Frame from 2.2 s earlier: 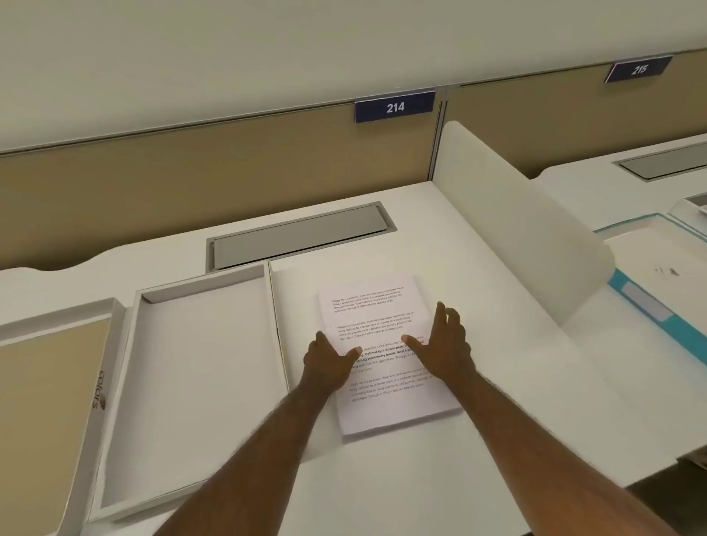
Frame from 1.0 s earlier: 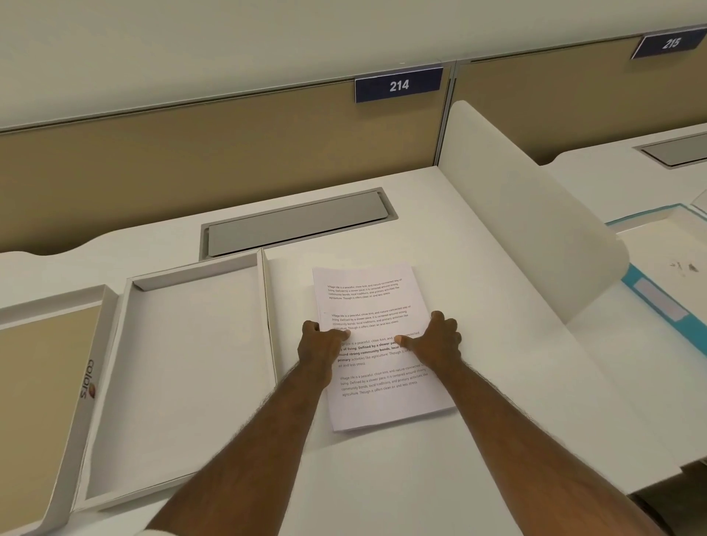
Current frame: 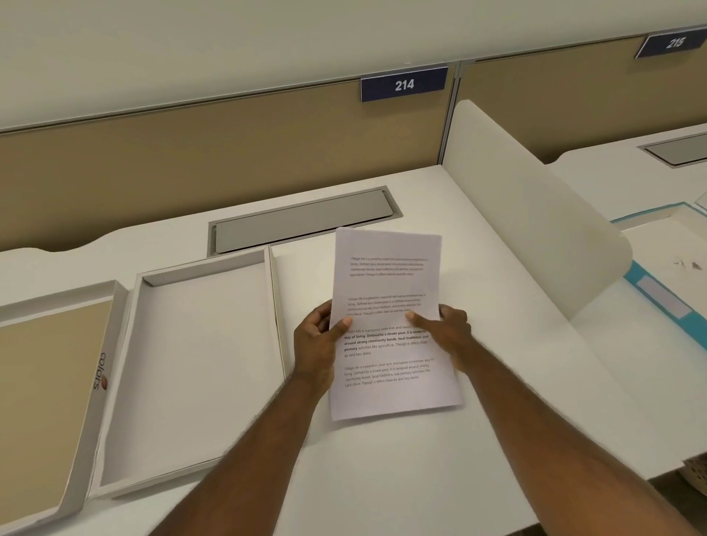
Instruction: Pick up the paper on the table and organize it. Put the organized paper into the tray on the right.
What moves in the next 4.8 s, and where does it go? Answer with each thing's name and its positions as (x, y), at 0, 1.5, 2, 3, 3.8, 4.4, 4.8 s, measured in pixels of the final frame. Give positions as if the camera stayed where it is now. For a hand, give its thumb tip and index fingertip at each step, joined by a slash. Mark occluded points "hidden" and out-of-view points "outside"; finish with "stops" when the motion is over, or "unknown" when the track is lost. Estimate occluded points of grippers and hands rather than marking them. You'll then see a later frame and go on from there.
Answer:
stack of printed white paper: (391, 322) (375, 289) (259, 285) (199, 342) (206, 349) stops
left hand: (354, 323)/(344, 305) (322, 279)/(314, 277) (196, 275)/(194, 274) (154, 332)/(145, 339) (162, 351)/(151, 349) (163, 361)/(150, 352) (161, 368)/(150, 351)
right hand: (405, 315)/(422, 311) (426, 283)/(433, 281) (313, 260)/(323, 260) (232, 314)/(252, 313) (245, 327)/(253, 326) (249, 335)/(255, 333) (245, 341)/(254, 335)

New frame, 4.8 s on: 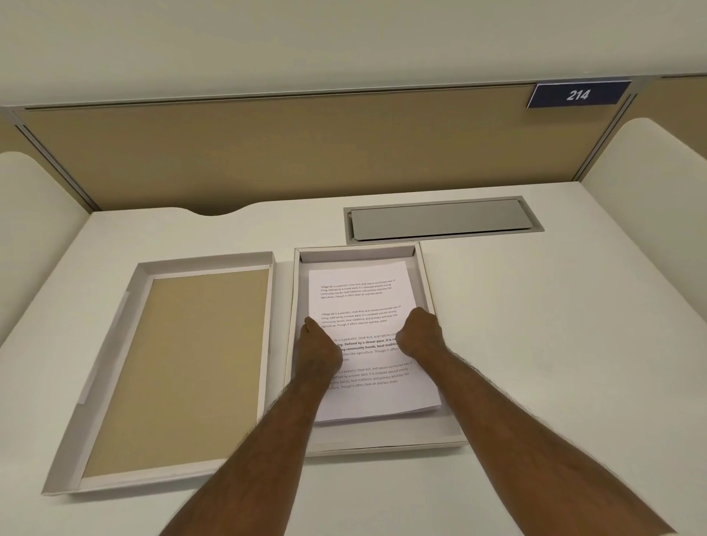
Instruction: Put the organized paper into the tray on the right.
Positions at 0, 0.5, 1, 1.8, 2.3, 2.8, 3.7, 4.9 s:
left hand: (325, 344)/(311, 326) (325, 347)/(314, 324) (320, 346)/(305, 315) (324, 347)/(308, 312) (333, 346)/(317, 327) (343, 346)/(322, 331) (352, 299)/(335, 262) (354, 291)/(335, 253)
right hand: (407, 333)/(410, 328) (392, 328)/(408, 325) (381, 316)/(408, 321) (378, 310)/(409, 320) (390, 330)/(415, 329) (381, 337)/(409, 326) (392, 422)/(394, 330) (370, 418)/(389, 326)

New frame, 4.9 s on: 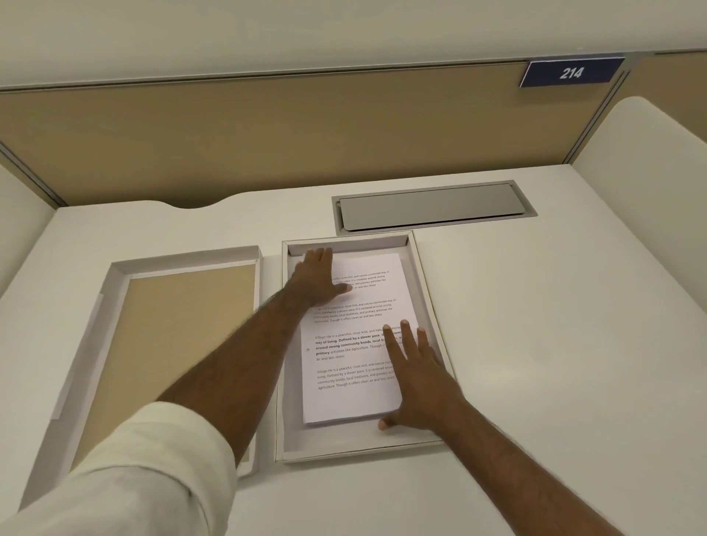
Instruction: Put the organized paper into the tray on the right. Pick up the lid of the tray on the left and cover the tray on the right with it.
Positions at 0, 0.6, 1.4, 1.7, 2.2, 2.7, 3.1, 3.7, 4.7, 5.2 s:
green and white box lid with brown interior: (161, 354) (161, 354) (157, 355) (113, 239) (53, 28) (253, 36) (265, 181) (348, 271) (366, 314) (367, 333)
left hand: (348, 285)/(326, 245) (152, 355)/(115, 328) (20, 430)/(36, 401) (8, 335)/outside (45, 253)/(42, 240) (294, 272)/(232, 220) (195, 236)/(161, 216) (272, 277)/(278, 300) (282, 318)/(279, 337) (285, 342)/(270, 325)
right hand: (370, 417)/(387, 321) (231, 418)/(235, 360) (265, 377)/(251, 380) (272, 284)/(251, 252) (207, 194)/(232, 157) (209, 166)/(236, 140) (376, 217)/(356, 159) (426, 239)/(425, 226) (428, 282)/(431, 274) (435, 304)/(439, 291)

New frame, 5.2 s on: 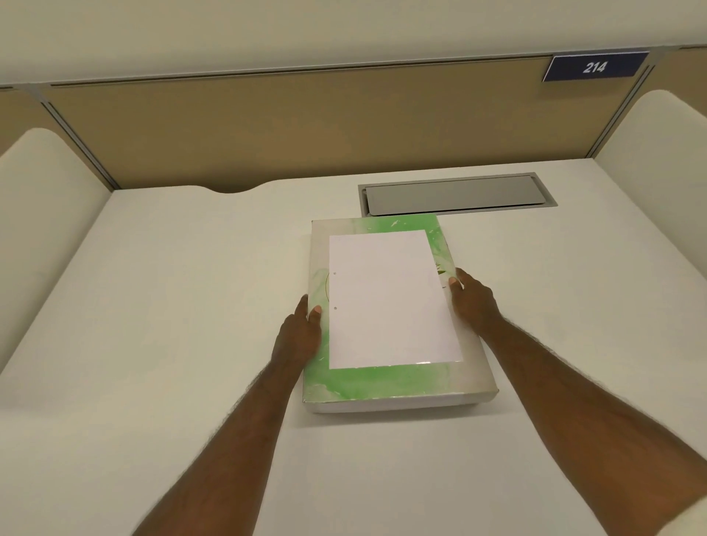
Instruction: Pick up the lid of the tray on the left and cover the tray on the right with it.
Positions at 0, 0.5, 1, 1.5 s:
left hand: (315, 307)/(302, 294) (328, 311)/(325, 288) (343, 310)/(333, 284) (364, 309)/(350, 280)
right hand: (454, 280)/(458, 269) (449, 291)/(451, 274) (441, 295)/(445, 274) (407, 303)/(413, 277)

